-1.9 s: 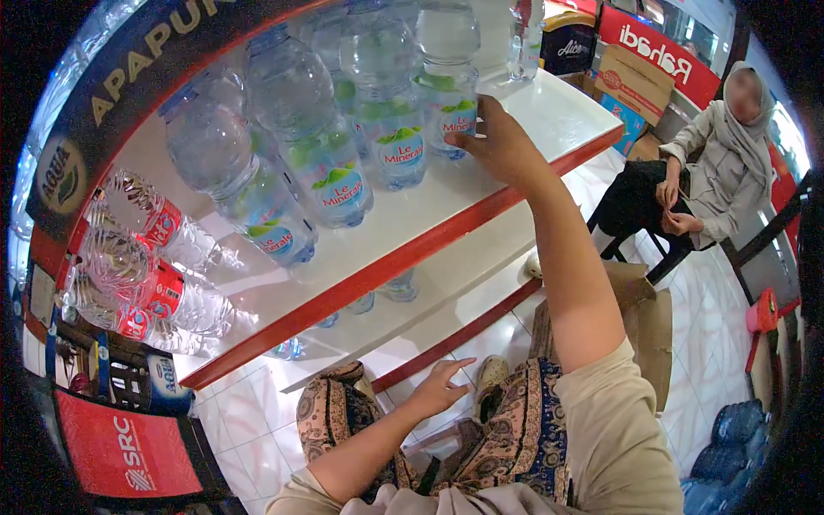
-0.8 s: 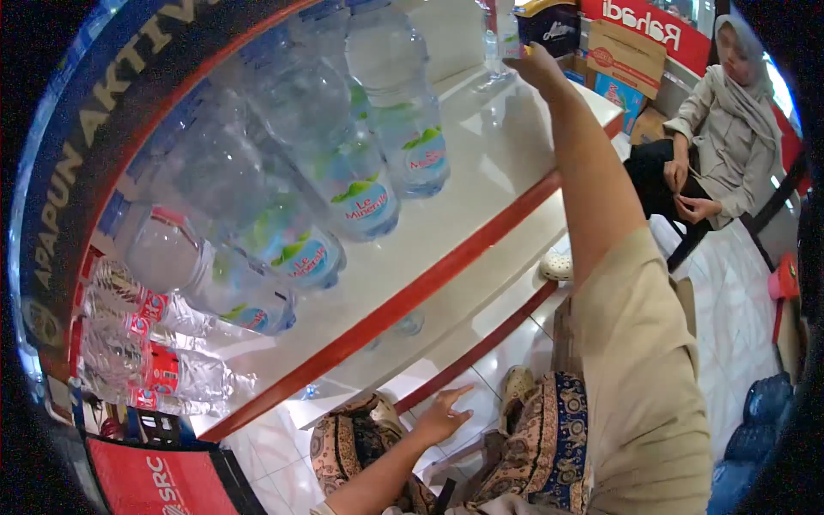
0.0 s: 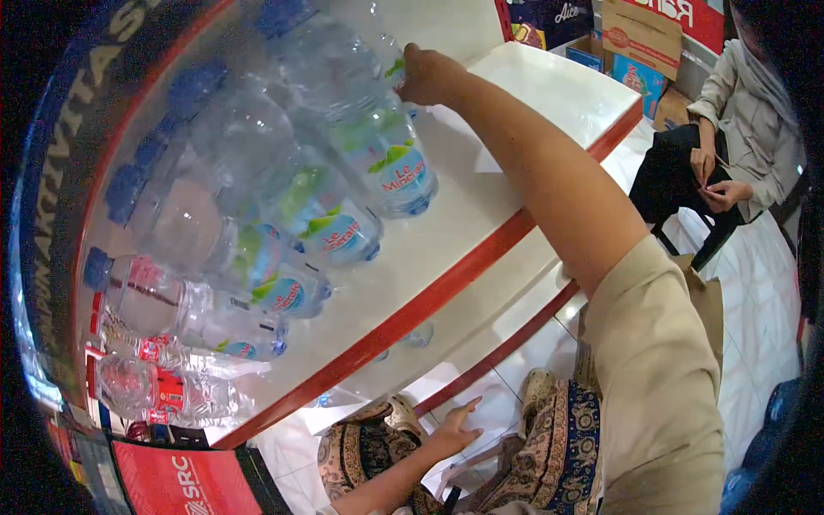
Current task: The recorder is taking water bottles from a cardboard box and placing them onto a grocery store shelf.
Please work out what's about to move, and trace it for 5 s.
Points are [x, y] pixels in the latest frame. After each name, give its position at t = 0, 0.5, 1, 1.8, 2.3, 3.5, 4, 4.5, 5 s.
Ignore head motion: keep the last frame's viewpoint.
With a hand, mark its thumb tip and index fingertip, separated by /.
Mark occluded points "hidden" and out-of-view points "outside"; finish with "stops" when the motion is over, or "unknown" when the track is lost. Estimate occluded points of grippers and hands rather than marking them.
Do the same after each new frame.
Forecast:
Le Minerale water bottle: hidden hidden hidden [405, 331] [531, 371] [410, 57] [404, 69] [411, 76] hidden
left hand: [482, 431]/[479, 398] [480, 434]/[475, 400] [486, 434]/[483, 400] [492, 430]/[487, 396] [483, 427]/[478, 405] [508, 419]/[491, 387] [504, 421]/[475, 384] [511, 419]/[486, 382] [496, 427]/[473, 390]
right hand: [388, 107]/[415, 60] [386, 98]/[391, 77] [429, 100]/[419, 85] [405, 336]/[422, 295] [518, 388]/[527, 352] [394, 85]/[431, 29] [413, 106]/[425, 75] [487, 101]/[497, 76] [411, 297]/[423, 261]

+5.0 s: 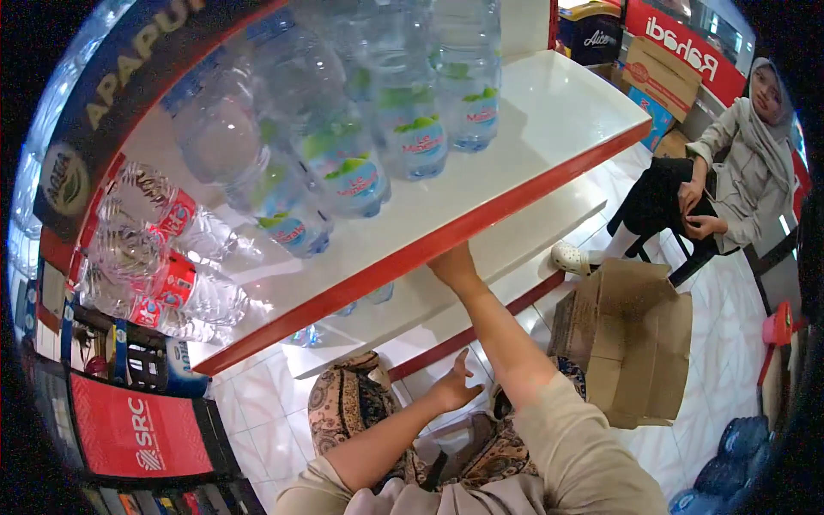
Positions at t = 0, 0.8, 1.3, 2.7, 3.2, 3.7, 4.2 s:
Le Minerale water bottle: hidden [580, 287] [596, 76] [528, 69] stops
Le Minerale water bottle: hidden hidden hidden hidden [383, 291] [465, 350] [530, 304]
left hand: [482, 388]/[461, 351] [482, 398]/[476, 376] [488, 393]/[483, 372] [478, 393]/[468, 360] [482, 391]/[482, 368] [446, 368]/[433, 348] [536, 324]/[504, 271]
right hand: [427, 243]/[445, 212] [557, 317]/[577, 280] [570, 74]/[600, 66] [462, 294]/[476, 263] [375, 297]/[389, 258] [466, 377]/[484, 347] [500, 340]/[522, 297]

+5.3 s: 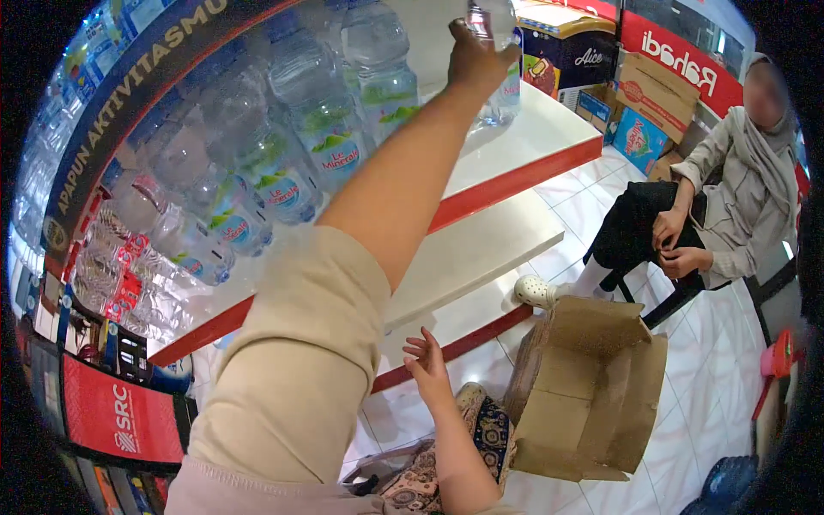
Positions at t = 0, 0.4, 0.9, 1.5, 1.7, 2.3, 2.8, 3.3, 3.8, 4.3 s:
Le Minerale water bottle: [496, 64] [496, 53] [437, 50] [403, 51] [400, 52] [413, 55] stops
Le Minerale water bottle: hidden hidden hidden hidden hidden hidden hidden [232, 345] [283, 392] [387, 420]
left hand: [518, 55]/[465, 28] [516, 100]/[457, 67] [463, 78]/[413, 64] [431, 75]/[388, 71] [434, 79]/[387, 74] [479, 98]/[419, 82] [325, 386]/[302, 363] [253, 335]/[235, 324] [303, 385]/[308, 370] [456, 383]/[448, 315]
right hand: [407, 359]/[425, 329] [395, 364]/[401, 343] [396, 366]/[402, 345] [390, 368]/[394, 346] [390, 369]/[394, 347] [378, 370]/[381, 348] [401, 363]/[400, 354] [391, 361]/[392, 352] [336, 420]/[340, 386] [453, 402]/[439, 335]

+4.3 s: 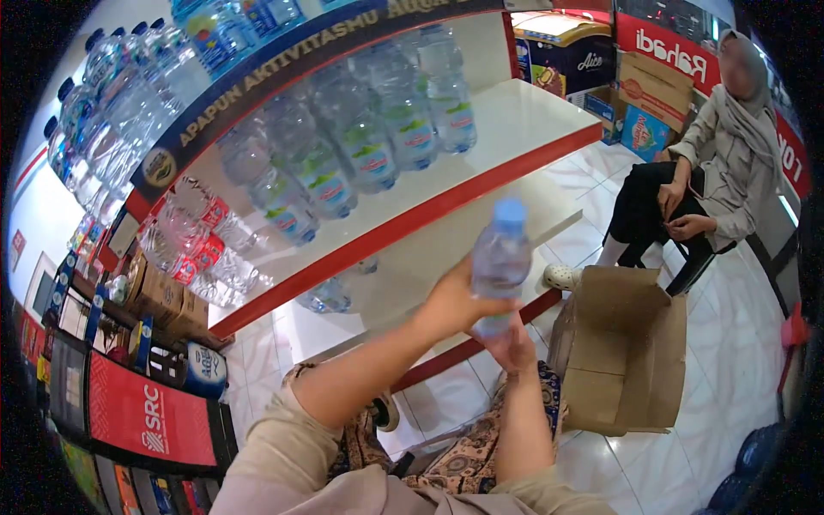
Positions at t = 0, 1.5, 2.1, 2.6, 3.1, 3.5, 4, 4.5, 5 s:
Le Minerale water bottle: [500, 268] [503, 64] [466, 68] [462, 70] [460, 73] [476, 78] hidden hidden hidden
Le Minerale water bottle: hidden hidden hidden hidden hidden hidden [330, 307] [348, 299] [433, 315]
left hand: [520, 302]/[506, 255] [522, 89]/[469, 79] [464, 91]/[441, 93] [456, 107]/[444, 123] [492, 102]/[445, 101] [511, 348]/[508, 312] [348, 307]/[315, 297] [360, 287]/[325, 287] [444, 338]/[420, 323]
right hand: [514, 335]/[494, 288] [496, 306]/[482, 284] [490, 306]/[474, 284] [491, 306]/[475, 285] [486, 307]/[468, 285] [486, 306]/[471, 286] [471, 311]/[463, 295] [468, 318]/[461, 302] [446, 324]/[448, 310]

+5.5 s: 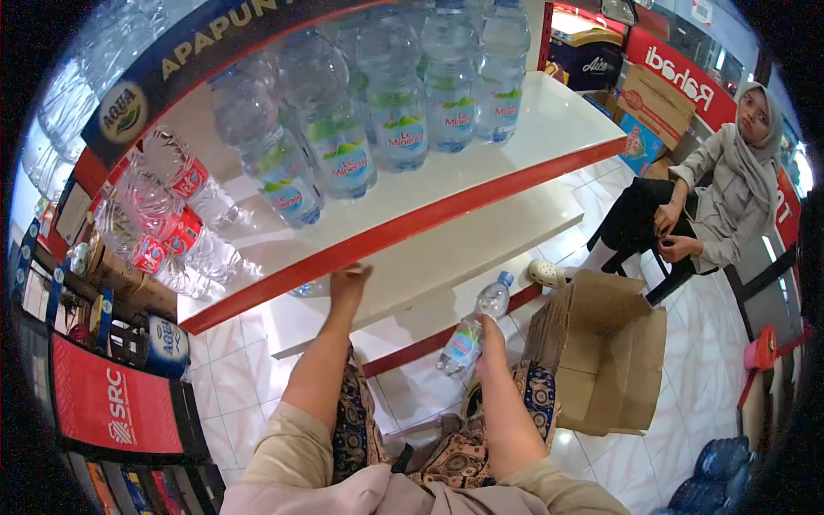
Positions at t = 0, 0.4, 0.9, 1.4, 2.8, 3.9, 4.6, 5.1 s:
Le Minerale water bottle: [474, 327] [516, 324] [614, 242] [567, 90] [554, 90] stops
Le Minerale water bottle: hidden hidden hidden hidden [448, 311] [487, 314] [524, 310] [569, 301]
Le Minerale water bottle: hidden hidden hidden hidden hidden [280, 279] [383, 263] [398, 265]
left hand: [384, 273]/[375, 265] [372, 246]/[362, 232] [359, 250]/[355, 239] [358, 253]/[363, 246] [448, 337]/[440, 326] [312, 287]/[295, 269] [401, 281]/[373, 254] [423, 285]/[393, 258]
right hand: [487, 315]/[478, 316] [544, 311]/[517, 304] [645, 221]/[613, 214] [577, 59]/[572, 58] [462, 314]/[459, 308] [518, 296]/[496, 294] [558, 300]/[524, 280] [594, 308]/[570, 279]

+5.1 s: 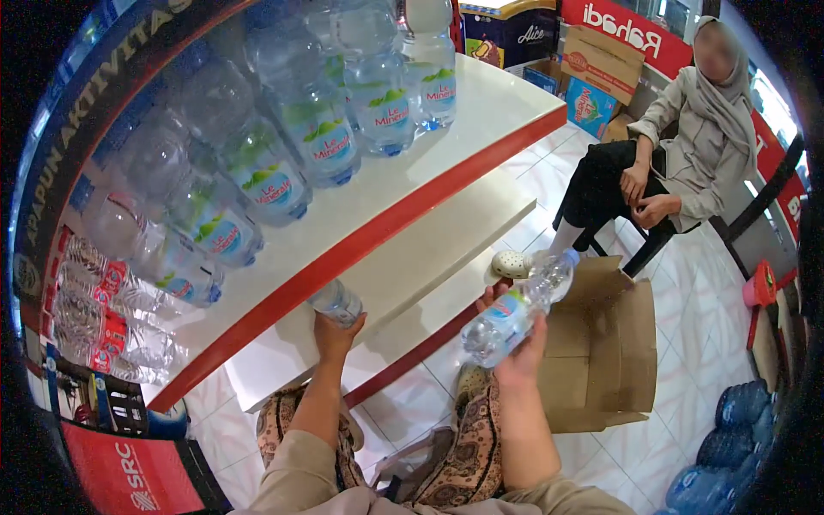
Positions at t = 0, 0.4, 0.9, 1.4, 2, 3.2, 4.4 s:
Le Minerale water bottle: [518, 312] [592, 242] [534, 58] [493, 66] hidden hidden hidden
Le Minerale water bottle: [335, 301] [331, 301] [336, 305] [345, 309] [343, 318] [417, 317] [533, 31]
left hand: [366, 316]/[328, 295] [362, 316]/[331, 296] [364, 320]/[335, 302] [365, 319]/[339, 302] [367, 323]/[345, 308] [416, 379]/[392, 327] [556, 26]/[510, 8]
right hand: [549, 315]/[516, 285] [614, 248]/[585, 221] [533, 49]/[524, 46] [471, 59]/[496, 33] [433, 30]/[428, 39] [402, 341]/[426, 317] [499, 296]/[494, 265]

